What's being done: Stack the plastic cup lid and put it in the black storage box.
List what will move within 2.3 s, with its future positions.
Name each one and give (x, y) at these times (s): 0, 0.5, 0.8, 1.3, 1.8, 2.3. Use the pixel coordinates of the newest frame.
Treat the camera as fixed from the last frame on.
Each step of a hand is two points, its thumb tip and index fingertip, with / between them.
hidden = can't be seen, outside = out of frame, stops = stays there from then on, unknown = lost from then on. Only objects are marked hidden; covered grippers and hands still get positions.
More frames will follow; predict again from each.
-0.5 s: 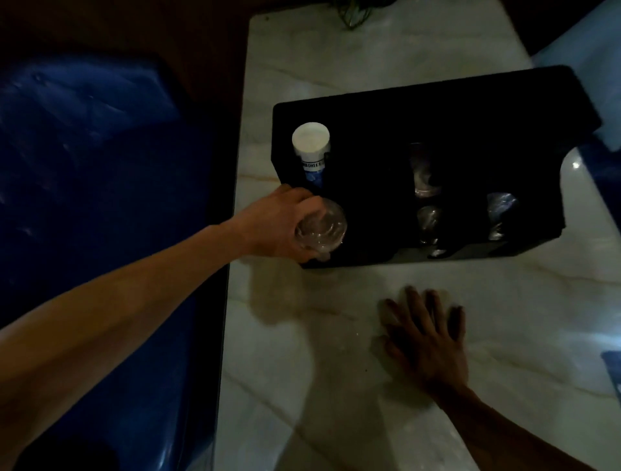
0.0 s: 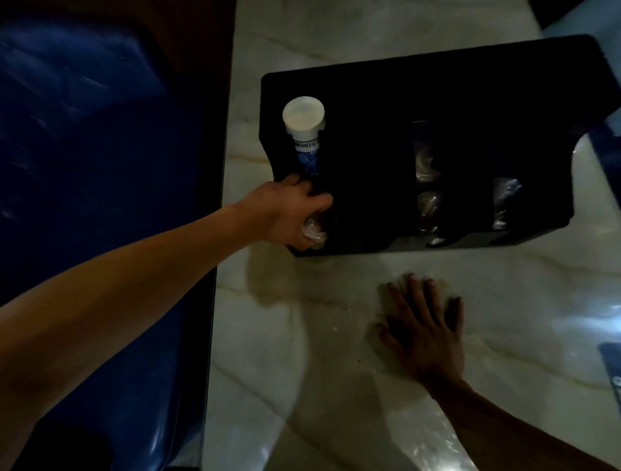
stack of clear plastic cup lids: (313, 227) (322, 221) stops
left hand: (316, 244)/(323, 199) (315, 246)/(330, 202) (321, 241)/(324, 200) (310, 226)/(318, 200) (317, 214)/(318, 206) (319, 217)/(320, 207)

